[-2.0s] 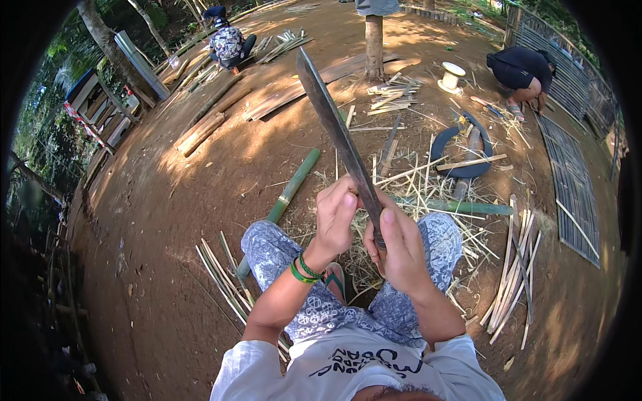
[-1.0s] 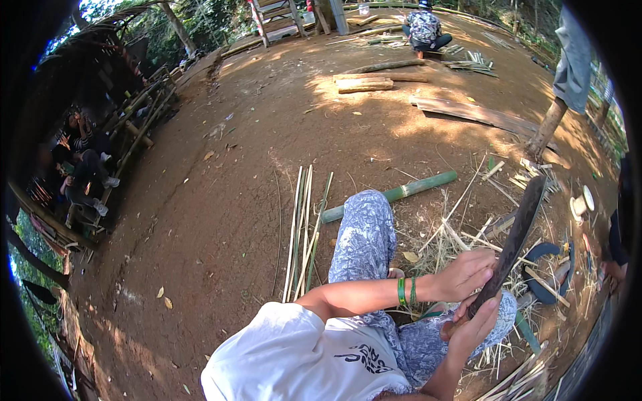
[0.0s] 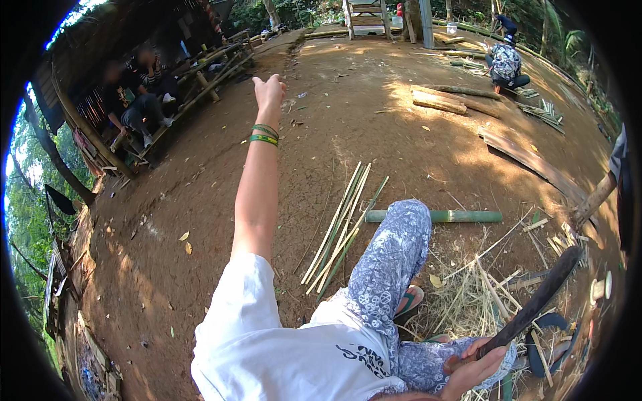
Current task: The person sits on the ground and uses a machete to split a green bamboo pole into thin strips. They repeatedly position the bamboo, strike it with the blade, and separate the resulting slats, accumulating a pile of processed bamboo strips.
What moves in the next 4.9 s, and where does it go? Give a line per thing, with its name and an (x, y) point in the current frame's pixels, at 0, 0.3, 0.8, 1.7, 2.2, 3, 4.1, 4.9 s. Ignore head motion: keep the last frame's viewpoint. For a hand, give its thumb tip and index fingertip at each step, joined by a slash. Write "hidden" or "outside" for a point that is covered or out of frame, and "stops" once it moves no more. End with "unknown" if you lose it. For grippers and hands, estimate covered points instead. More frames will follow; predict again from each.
machete with reddish handle: (524, 316) (522, 316) (521, 299) (535, 298) (542, 297) (548, 299) (537, 293) (540, 291)
green-skinned bamboo strip: (514, 288) (510, 295) (503, 307) (515, 316) (523, 313) hidden (537, 278) (537, 282)
left hand: (277, 77)/(252, 79) (262, 69)/(245, 67) (493, 311)/(508, 300) (510, 311)/(519, 308) (517, 310)/(525, 307) (516, 322)/(524, 319) (531, 276)/(539, 271) (530, 280)/(538, 276)
right hand: (509, 346)/(490, 337) (502, 350)/(485, 340) (500, 340)/(502, 315) (511, 336)/(517, 317) (522, 336)/(523, 317) (528, 333)/(512, 327) (520, 328)/(520, 310) (531, 322)/(530, 301)

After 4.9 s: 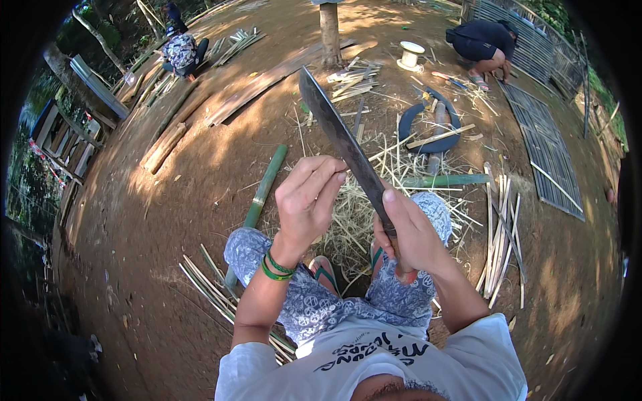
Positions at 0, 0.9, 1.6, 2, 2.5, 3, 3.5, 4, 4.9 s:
machete with reddish handle: (359, 165) (379, 165) (372, 164) (367, 157) (363, 155) (377, 162) (355, 146) (353, 157) (313, 188)
green-skinned bamboo strip: (346, 168) (375, 185) (359, 168) (358, 164) (358, 165) (364, 167) (358, 165) (358, 174) (311, 185)
left hand: (340, 175)/(340, 165) (368, 191)/(366, 184) (356, 177)/(355, 168) (355, 173)/(356, 165) (359, 174)/(358, 165) (364, 173)/(363, 165) (355, 173)/(353, 164) (350, 174)/(349, 165) (309, 183)/(300, 170)
right hand: (387, 192)/(365, 177) (402, 190)/(378, 206) (392, 188)/(374, 174) (391, 182)/(376, 167) (388, 188)/(376, 170) (392, 181)/(380, 172) (382, 185)/(370, 177) (377, 183)/(366, 161) (320, 194)/(319, 189)

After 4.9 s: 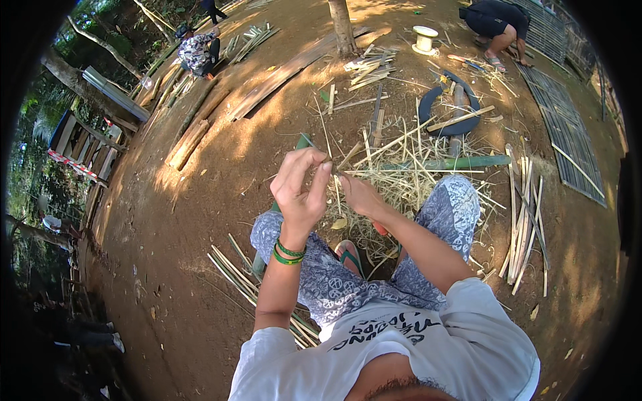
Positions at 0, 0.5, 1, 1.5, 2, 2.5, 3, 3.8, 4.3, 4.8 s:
machete with reddish handle: (335, 172) (322, 166) (323, 164) (306, 142) (320, 175) (321, 174) (324, 175) (331, 168) (336, 163) (343, 170)
green-skinned bamboo strip: (329, 165) (309, 154) (309, 144) (298, 140) (295, 147) (288, 142) (284, 143) (288, 148) (297, 145) (299, 160)
thin pale bamboo sliver: hidden hidden hidden (308, 130) (297, 127) (292, 116) (292, 112) (303, 123) (303, 134) (301, 137)
left hand: (326, 164)/(317, 152) (300, 132)/(322, 142) (290, 121)/(302, 140) (244, 139)/(272, 149) (252, 99)/(293, 97) (252, 81)/(283, 69) (247, 78)/(279, 67) (266, 67)/(288, 62) (268, 42)/(297, 62) (276, 63)/(305, 79)
right hand: (341, 178)/(341, 174) (332, 186)/(335, 176) (334, 184)/(337, 183) (326, 165)/(324, 164) (334, 195)/(339, 196) (329, 186)/(333, 188) (331, 190)/(334, 192) (329, 187)/(332, 179) (337, 172)/(349, 185) (344, 188)/(357, 190)

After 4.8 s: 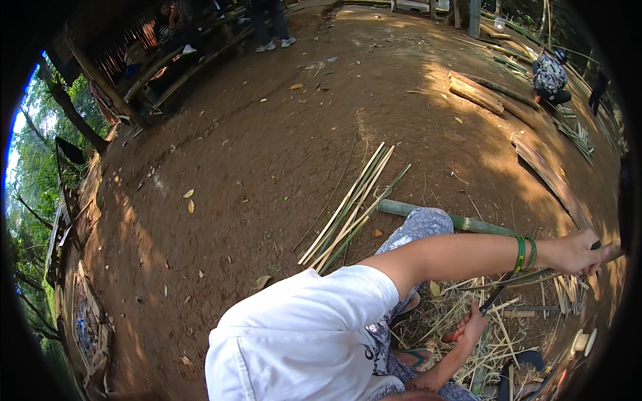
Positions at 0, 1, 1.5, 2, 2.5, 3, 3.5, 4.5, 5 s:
machete with reddish handle: (494, 297) (500, 304) (473, 299) (463, 298) (458, 296) (452, 296) (456, 295) (503, 327) (577, 325)
green-skinned bamboo strip: (522, 277) (548, 293) (554, 288) (557, 280) (557, 275) (552, 272) (547, 263) (549, 166) (565, 278)
thin pale bamboo sliver: (542, 278) (568, 296) (570, 301) (574, 298) (564, 287) (562, 282) (523, 339) hidden hidden
left hand: (603, 251)/(586, 278) (608, 280)/(604, 289) (607, 266)/(602, 279) (611, 251)/(607, 263) (615, 240)/(611, 246) (612, 218)/(608, 237) (604, 195)/(600, 217) outside (516, 164)/(544, 195)
right hand: (476, 299)/(474, 313) (483, 304)/(475, 322) (460, 304)/(452, 313) (453, 300)/(447, 309) (449, 299)/(445, 308) (441, 305)/(438, 310) (442, 305)/(439, 312) (489, 338)/(486, 344) (575, 318)/(567, 311)

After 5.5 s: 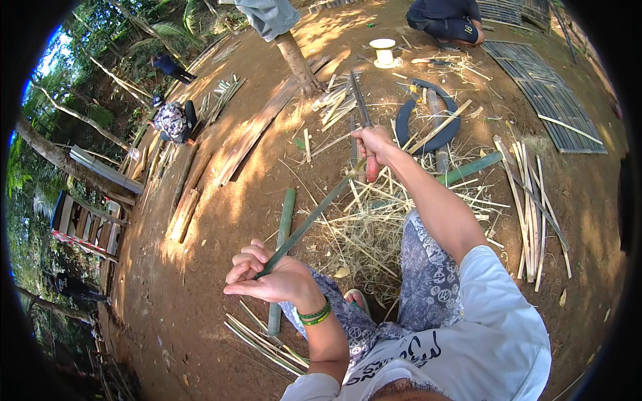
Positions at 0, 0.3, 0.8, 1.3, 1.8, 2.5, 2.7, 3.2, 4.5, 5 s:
machete with reddish handle: (364, 118) (358, 126) (369, 114) (373, 108) (364, 98) (324, 150) (319, 156) (306, 253) (311, 274) (305, 278)
green-skinned bamboo strip: (319, 211) (312, 194) (342, 192) (350, 168) (345, 155) (336, 258) (316, 264) (248, 264) (269, 285) (269, 283)
left hand: (224, 296)/(246, 271) (229, 307)/(252, 274) (324, 311)/(319, 271) (357, 279)/(330, 253) (350, 255)/(338, 237) (333, 278)/(340, 271) (294, 274)/(313, 271) (247, 262)/(248, 261) (197, 356)/(229, 331) (201, 350)/(232, 331)
right hand: (352, 134)/(357, 138) (349, 140)/(351, 146) (349, 126)/(351, 125) (352, 124)/(357, 120) (348, 121)/(351, 121) (340, 175)/(349, 173) (332, 183)/(343, 181) (323, 286)/(335, 290) (329, 288)/(341, 294) (330, 292)/(341, 296)

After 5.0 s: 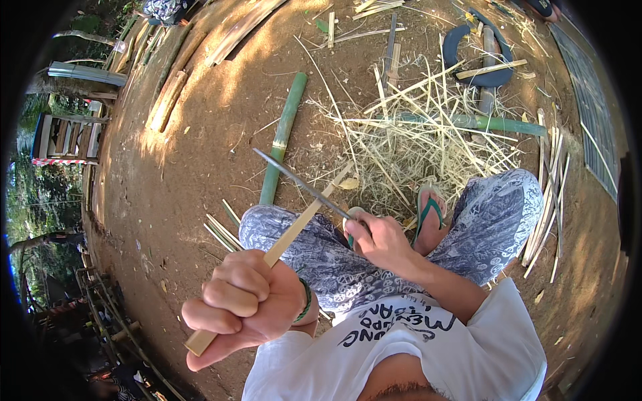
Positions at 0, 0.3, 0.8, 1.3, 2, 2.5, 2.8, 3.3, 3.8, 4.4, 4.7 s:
machete with reddish handle: (319, 196) (334, 185) (313, 198) (329, 180) (343, 181) (325, 191) (323, 189) (346, 176) (330, 179) (362, 172) (311, 195)
green-skinned bamboo strip: (291, 234) (286, 226) (292, 231) (286, 224) (300, 230) (296, 230) (288, 231) (290, 232) (283, 221) (271, 217) (284, 230)
left hand: (191, 368)/(231, 323) (184, 354)/(227, 312) (191, 359)/(232, 318) (190, 356)/(230, 314) (196, 365)/(249, 325) (190, 359)/(243, 321) (190, 360)/(238, 319) (194, 359)/(239, 317) (179, 350)/(220, 312) (156, 329)/(197, 294) (178, 354)/(226, 316)
right hand: (350, 224)/(360, 228) (355, 213)/(368, 221) (343, 224)/(358, 229) (356, 212)/(364, 224) (361, 206)/(366, 218) (358, 213)/(365, 223) (353, 210)/(364, 220) (363, 202)/(370, 215) (356, 195)/(364, 205) (373, 182)/(383, 197) (344, 223)/(352, 228)

